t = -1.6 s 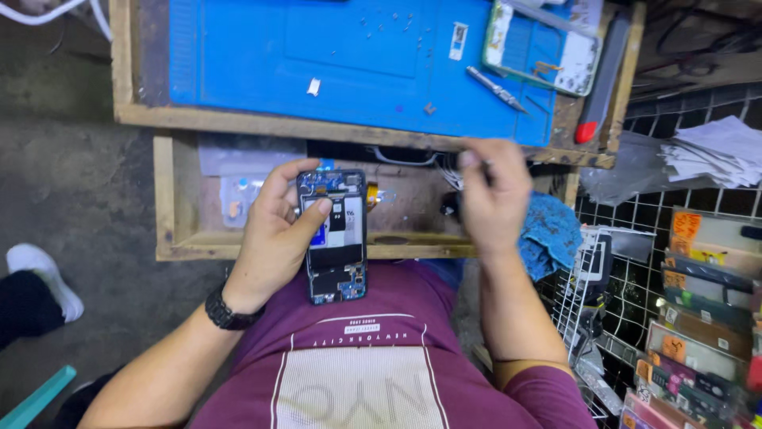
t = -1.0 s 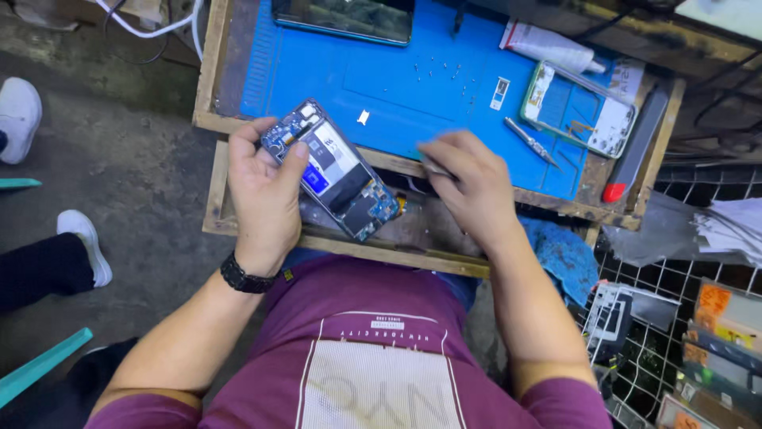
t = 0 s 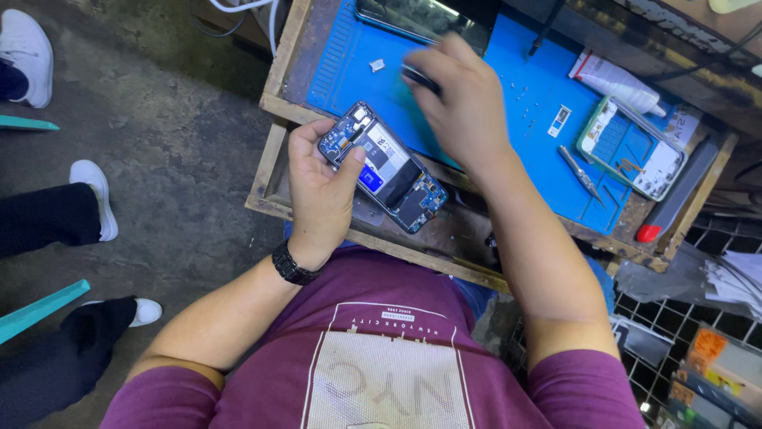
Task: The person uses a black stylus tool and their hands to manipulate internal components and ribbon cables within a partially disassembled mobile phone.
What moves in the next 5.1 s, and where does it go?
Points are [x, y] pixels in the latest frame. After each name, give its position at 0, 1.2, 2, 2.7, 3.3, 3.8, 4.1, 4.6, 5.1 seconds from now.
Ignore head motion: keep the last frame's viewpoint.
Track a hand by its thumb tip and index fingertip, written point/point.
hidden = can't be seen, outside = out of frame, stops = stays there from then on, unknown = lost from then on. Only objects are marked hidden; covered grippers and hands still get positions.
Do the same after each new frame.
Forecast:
opened phone body with exposed battery: [382, 167] [431, 167] [449, 177] stops
green-edged phone midframe: [631, 148] [631, 148] [631, 148] [438, 161] [341, 155] [367, 186] [366, 192] [362, 203] [360, 212]
black tweezer-like stylus tool: [421, 79] [484, 211] [611, 206] [453, 266] [489, 229] [460, 306] [425, 323] [408, 333] [408, 333]
left hand: [360, 148]/[333, 121] [377, 183]/[370, 145] [368, 167]/[372, 146] [437, 221]/[437, 97] [335, 135]/[364, 107] [351, 141]/[370, 86] [337, 141]/[374, 92] [331, 161]/[380, 98] [324, 176]/[379, 102]
right hand: [408, 91]/[407, 71] [471, 219]/[485, 161] [617, 203]/[622, 190] [448, 248]/[452, 208] [475, 209]/[483, 187] [420, 299]/[429, 245] [393, 298]/[401, 263] [385, 306]/[387, 281] [393, 305]/[389, 285]

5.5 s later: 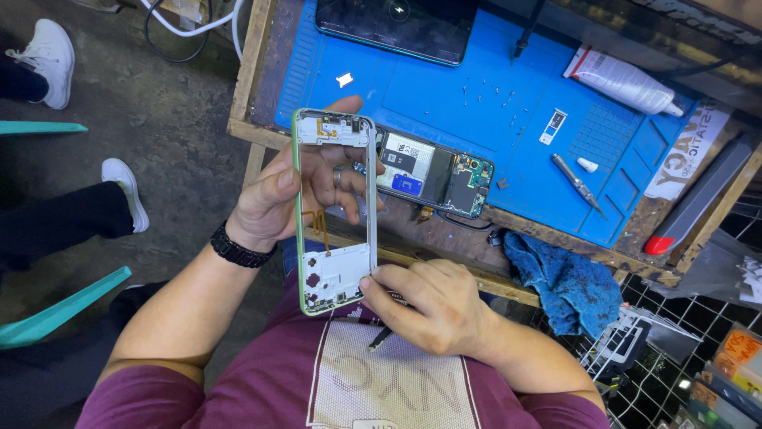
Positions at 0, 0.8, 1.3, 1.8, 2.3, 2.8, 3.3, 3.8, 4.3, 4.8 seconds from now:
green-edged phone midframe: [335, 211] [343, 213] [355, 214] [354, 223] [369, 223] [443, 139] [446, 132] [468, 122] [470, 117] [473, 109]
black tweezer-like stylus tool: [386, 332] [405, 329] [435, 322] [434, 326] [465, 324] [577, 211] [589, 180] [600, 157] [598, 148] [595, 142]
left hand: [285, 178]/[355, 99] [291, 182]/[348, 99] [298, 176]/[335, 105] [297, 181]/[330, 116] [315, 168]/[326, 126] [346, 150]/[353, 138] [369, 173]/[368, 101] [397, 115]/[386, 136] [402, 97]/[380, 136] [403, 80]/[381, 127]
right hand: [375, 303]/[367, 284] [391, 291]/[389, 277] [417, 282]/[417, 266] [414, 289]/[416, 272] [439, 277]/[446, 260] [533, 171]/[544, 153] [539, 161]/[539, 142] [561, 136]/[550, 136] [564, 125]/[555, 137] [562, 117]/[553, 129]

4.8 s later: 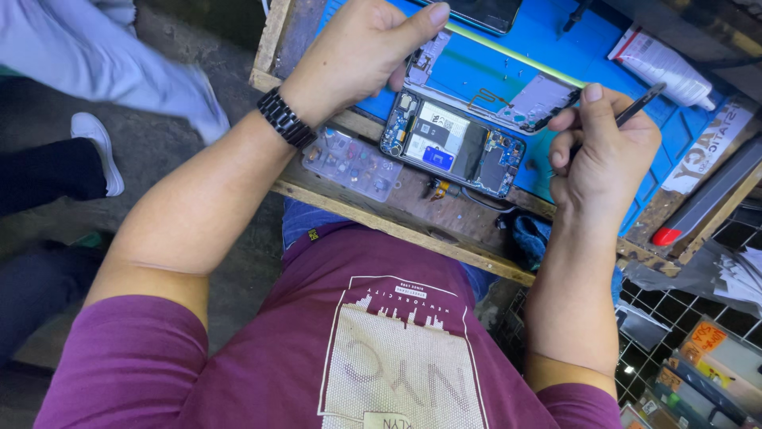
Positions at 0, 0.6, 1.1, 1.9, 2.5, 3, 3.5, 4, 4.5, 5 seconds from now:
green-edged phone midframe: [494, 77] [493, 77] [492, 79] [495, 78] [494, 92] [523, 110] [516, 115] [519, 123] [512, 111] [514, 116]
black tweezer-like stylus tool: [629, 112] [633, 107] [631, 109] [632, 113] [633, 127] [651, 165] [636, 160] [607, 189] [503, 198] [482, 180]
left hand: [441, 15]/[404, 73] [434, 15]/[433, 38] [432, 21]/[427, 43] [434, 24]/[430, 54] [450, 88]/[447, 67] [471, 142]/[513, 103] [464, 158]/[517, 118] [465, 160]/[509, 124] [470, 140]/[480, 132] [473, 151]/[479, 131]
right hand: [598, 83]/[584, 97] [594, 85]/[584, 90] [592, 86]/[581, 91] [593, 91]/[585, 92] [595, 101]/[587, 95] [608, 137]/[604, 126] [595, 135]/[590, 122] [579, 159]/[591, 136] [502, 178]/[518, 155] [490, 184]/[501, 137]

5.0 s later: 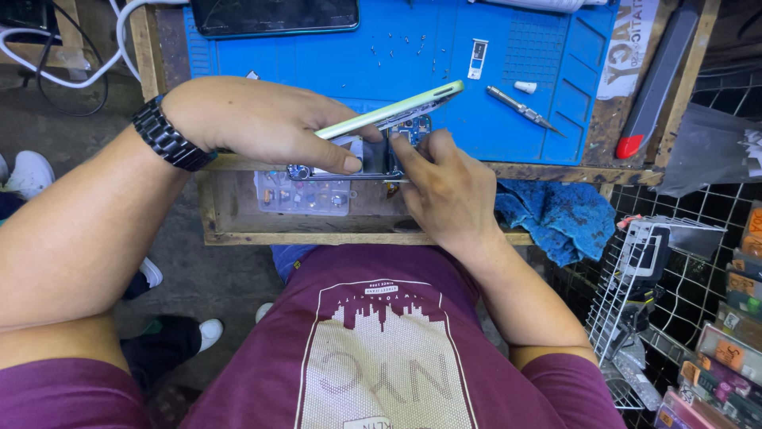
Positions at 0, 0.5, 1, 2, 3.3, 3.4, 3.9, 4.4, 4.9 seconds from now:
green-edged phone midframe: [391, 113] [401, 124] [397, 127] [400, 131] [362, 151] [358, 152] [363, 107] [372, 97] [373, 97]
black tweezer-like stylus tool: [399, 181] [388, 178] [395, 181] [385, 180] [424, 203] [434, 200] [472, 124] [486, 117] [487, 118]
left hand: [355, 170]/[374, 136] [360, 191]/[363, 163] [346, 182]/[364, 152] [353, 186]/[368, 151] [322, 197]/[343, 114] [321, 197]/[339, 115] [312, 114]/[313, 105] [311, 101]/[318, 98] [306, 101]/[314, 100]
right hand: [412, 180]/[394, 135] [409, 177]/[392, 134] [419, 180]/[400, 138] [409, 177]/[392, 143] [416, 188]/[419, 163] [422, 185]/[421, 160] [439, 114]/[444, 95] [448, 100]/[452, 88] [449, 105]/[455, 89]

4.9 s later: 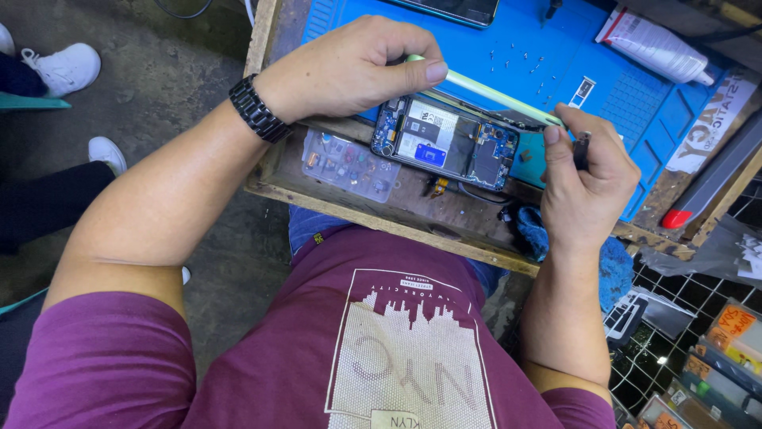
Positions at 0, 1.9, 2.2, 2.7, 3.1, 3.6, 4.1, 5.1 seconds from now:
opened phone body with exposed battery: [445, 141] [445, 141] [445, 141] [445, 141] [445, 141] [417, 127] [450, 128] [439, 131]
green-edged phone midframe: [482, 97] [504, 98] [508, 105] [475, 62] [389, 34] stops
black tweezer-like stylus tool: [581, 151] hidden [518, 240] [511, 150] [471, 132] [428, 123] [464, 56] [434, 95]
left hand: [442, 77]/[433, 80] [431, 73]/[430, 81] [458, 80]/[452, 77] [441, 32]/[447, 3] [409, 56]/[415, 17] [394, 154]/[384, 111] [393, 147]/[388, 113] [392, 141]/[383, 98]

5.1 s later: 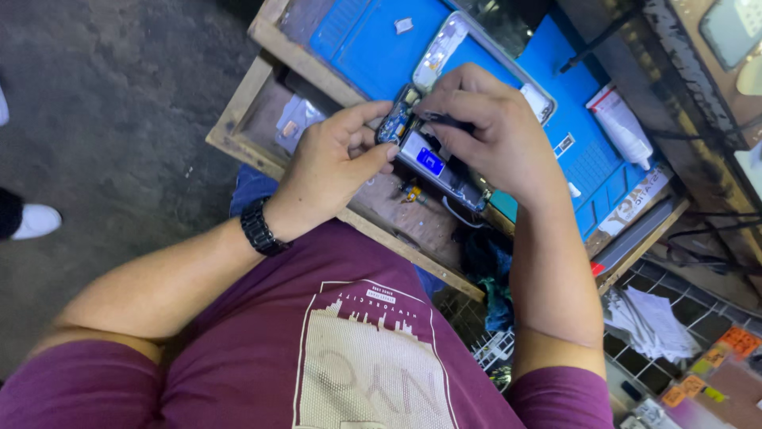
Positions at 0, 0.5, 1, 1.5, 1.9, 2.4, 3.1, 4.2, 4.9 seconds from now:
opened phone body with exposed battery: [436, 155] [446, 159] [446, 159] [446, 162] [445, 147] [453, 150] [442, 173] [445, 153] [444, 150]
black tweezer-like stylus tool: [450, 122] [425, 110] [405, 117] [415, 120] [549, 88] [566, 165] [403, 133] [567, 84] [578, 197]
left hand: [392, 150]/[393, 104] [397, 153]/[388, 110] [395, 153]/[386, 112] [394, 153]/[386, 113] [393, 152]/[387, 123] [401, 158]/[393, 124] [394, 153]/[389, 124] [386, 135]/[381, 125] [387, 153]/[385, 121]
right hand: [437, 133]/[424, 109] [422, 126]/[405, 112] [424, 126]/[399, 113] [424, 129]/[396, 118] [505, 89]/[503, 77] [531, 156]/[531, 147] [405, 149]/[391, 129] [549, 93]/[551, 73] [597, 187]/[576, 166]

